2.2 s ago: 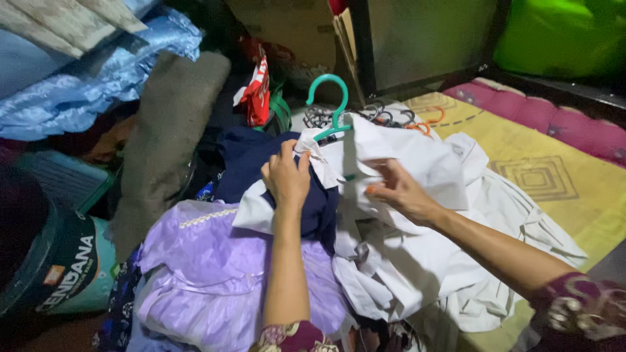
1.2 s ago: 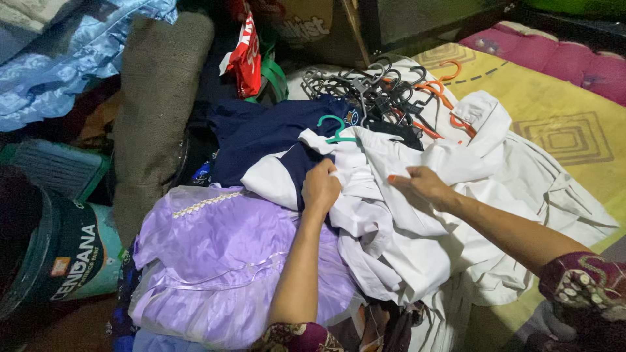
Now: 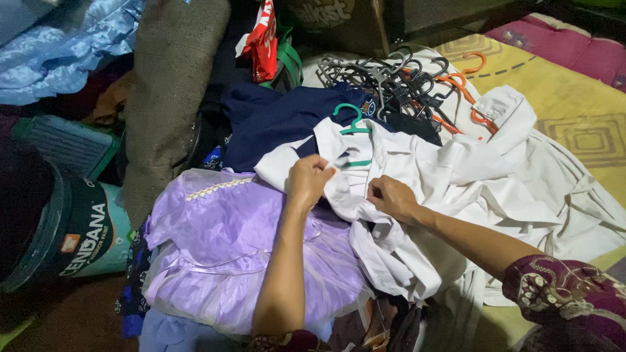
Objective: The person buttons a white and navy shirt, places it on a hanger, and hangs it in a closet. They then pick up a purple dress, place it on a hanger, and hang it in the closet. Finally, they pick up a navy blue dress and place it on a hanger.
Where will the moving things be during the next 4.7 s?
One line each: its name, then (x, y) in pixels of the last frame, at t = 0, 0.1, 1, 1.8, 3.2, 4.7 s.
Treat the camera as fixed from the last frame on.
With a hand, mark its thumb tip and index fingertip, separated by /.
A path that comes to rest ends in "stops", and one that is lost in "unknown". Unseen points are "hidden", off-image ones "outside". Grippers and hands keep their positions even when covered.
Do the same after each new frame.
white and navy shirt: (377, 196) (376, 195) (371, 201) (370, 201) (367, 203) (370, 207)
left hand: (334, 171)/(329, 171) (337, 157)/(333, 157) (368, 196)/(363, 194) (364, 198)/(363, 193) (366, 194)/(364, 191) (370, 195)/(368, 191)
right hand: (370, 199)/(372, 196) (367, 197)/(370, 195) (371, 202)/(376, 198) (371, 192)/(371, 193) (371, 195)/(372, 189) (373, 190)/(377, 178)

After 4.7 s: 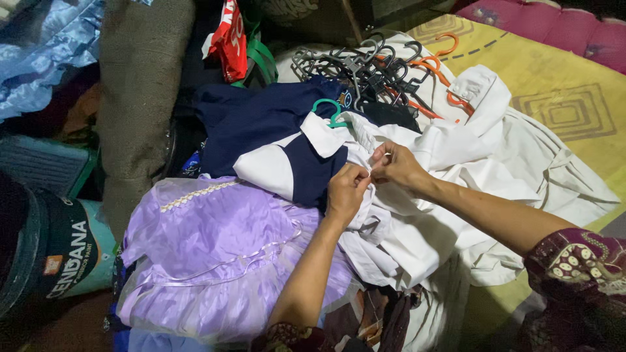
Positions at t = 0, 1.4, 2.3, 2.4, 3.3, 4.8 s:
white and navy shirt: (370, 191) (386, 201) hidden hidden hidden hidden
teal plastic hanger: (334, 120) (387, 107) hidden hidden hidden hidden
left hand: (369, 178)/(366, 175) (314, 143)/(305, 135) unknown
right hand: (372, 173)/(375, 160) (408, 124)/(408, 97) unknown

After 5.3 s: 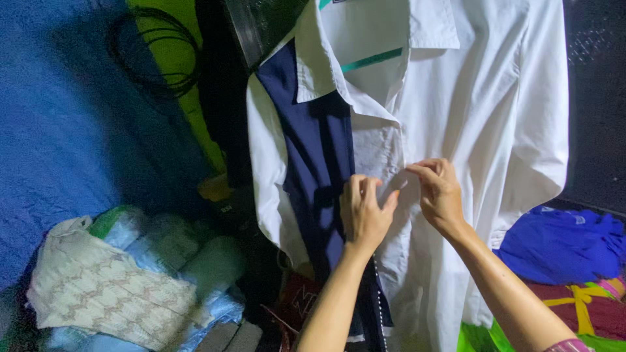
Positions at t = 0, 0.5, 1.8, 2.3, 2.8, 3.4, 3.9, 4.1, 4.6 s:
white and navy shirt: (406, 161) (409, 158) (425, 149) (420, 156) (415, 155) (418, 154) (422, 151) (420, 154) (413, 156)
left hand: (396, 194)/(380, 184) (391, 185)/(387, 179) (411, 179)/(406, 177) (408, 182)/(412, 178) (405, 184)/(401, 181) (411, 180)/(409, 175) (413, 199)/(405, 183) (396, 208)/(392, 198) (400, 230)/(397, 227)
right hand: (422, 176)/(409, 166) (417, 173)/(418, 159) (417, 177)/(416, 171) (419, 177)/(418, 175) (417, 179)/(413, 178) (416, 175)/(417, 177) (416, 177)/(419, 171) (423, 186)/(420, 179) (409, 217)/(413, 209)

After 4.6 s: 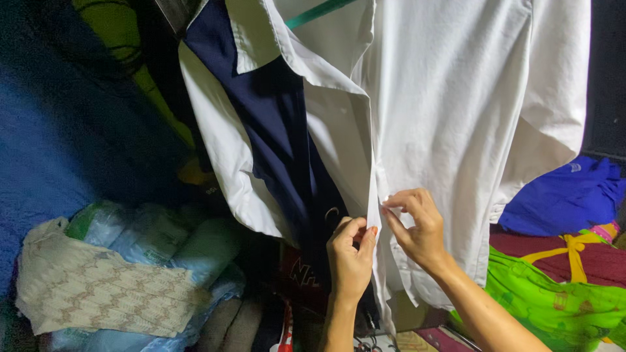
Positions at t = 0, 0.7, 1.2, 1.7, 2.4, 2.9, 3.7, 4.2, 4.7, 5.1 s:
left hand: (374, 228)/(371, 224) (385, 253)/(384, 252) (365, 243)/(364, 240) (402, 230)/(398, 222) (410, 217)/(409, 214) (394, 215)/(390, 209) (388, 220)/(385, 218) (387, 227)/(384, 224) (390, 228)/(385, 222) (393, 232)/(391, 228)
right hand: (387, 209)/(389, 200) (378, 210)/(388, 199) (380, 210)/(390, 210) (412, 227)/(418, 223) (423, 217)/(426, 213) (403, 216)/(398, 216) (403, 222)/(402, 224) (399, 226)/(399, 223) (400, 228)/(400, 227) (400, 224)/(401, 230)

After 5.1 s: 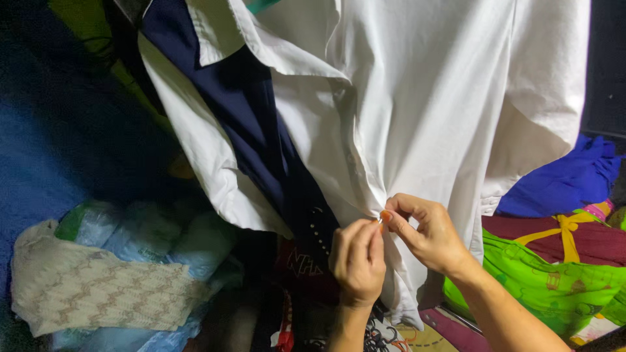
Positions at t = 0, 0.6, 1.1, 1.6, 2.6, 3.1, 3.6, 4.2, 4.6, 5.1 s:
white and navy shirt: (372, 122) (365, 128) (364, 141) (366, 146) (362, 147) (367, 142) (369, 137) (368, 141) (364, 139) (368, 146)
left hand: (376, 225)/(373, 222) (370, 247)/(365, 234) (352, 264)/(351, 250) (367, 266)/(363, 271) (393, 262)/(393, 265) (392, 257)/(390, 252) (376, 253)/(373, 250) (375, 253)/(376, 253) (400, 276)/(380, 251) (372, 268)/(375, 265)
right hand: (385, 214)/(387, 220) (388, 239)/(387, 226) (379, 248)/(405, 220) (392, 262)/(397, 256) (408, 266)/(408, 259) (404, 254)/(400, 250) (388, 244)/(386, 243) (387, 250)/(386, 246) (386, 255)/(385, 249) (377, 282)/(385, 259)

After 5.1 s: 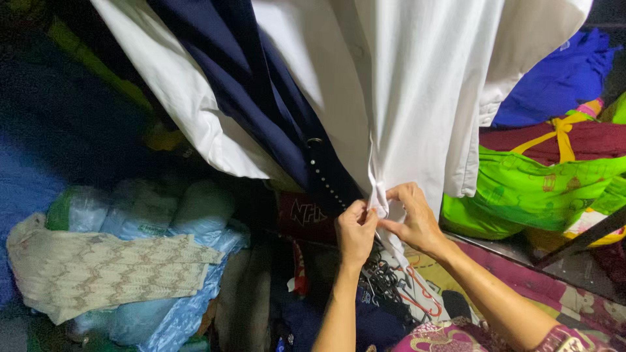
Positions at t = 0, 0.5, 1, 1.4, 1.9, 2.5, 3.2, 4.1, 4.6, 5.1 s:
white and navy shirt: (357, 78) (346, 80) (352, 84) (351, 90) (369, 98) (386, 110) (406, 113) (391, 99) stops
left hand: (374, 209)/(377, 205) (375, 207)/(374, 210) (395, 215)/(395, 209) (410, 210)/(407, 213) (441, 218)/(440, 213) (452, 227)/(448, 224) (456, 243)/(454, 241) (448, 220)/(446, 212) (450, 226)/(445, 220) (455, 224)/(445, 212)
right hand: (381, 221)/(387, 198) (389, 215)/(395, 214) (406, 211)/(407, 201) (422, 214)/(422, 203) (451, 219)/(459, 214) (460, 223)/(459, 214) (451, 223)/(456, 211) (455, 233)/(455, 225) (462, 224)/(473, 222) (466, 229)/(461, 225)

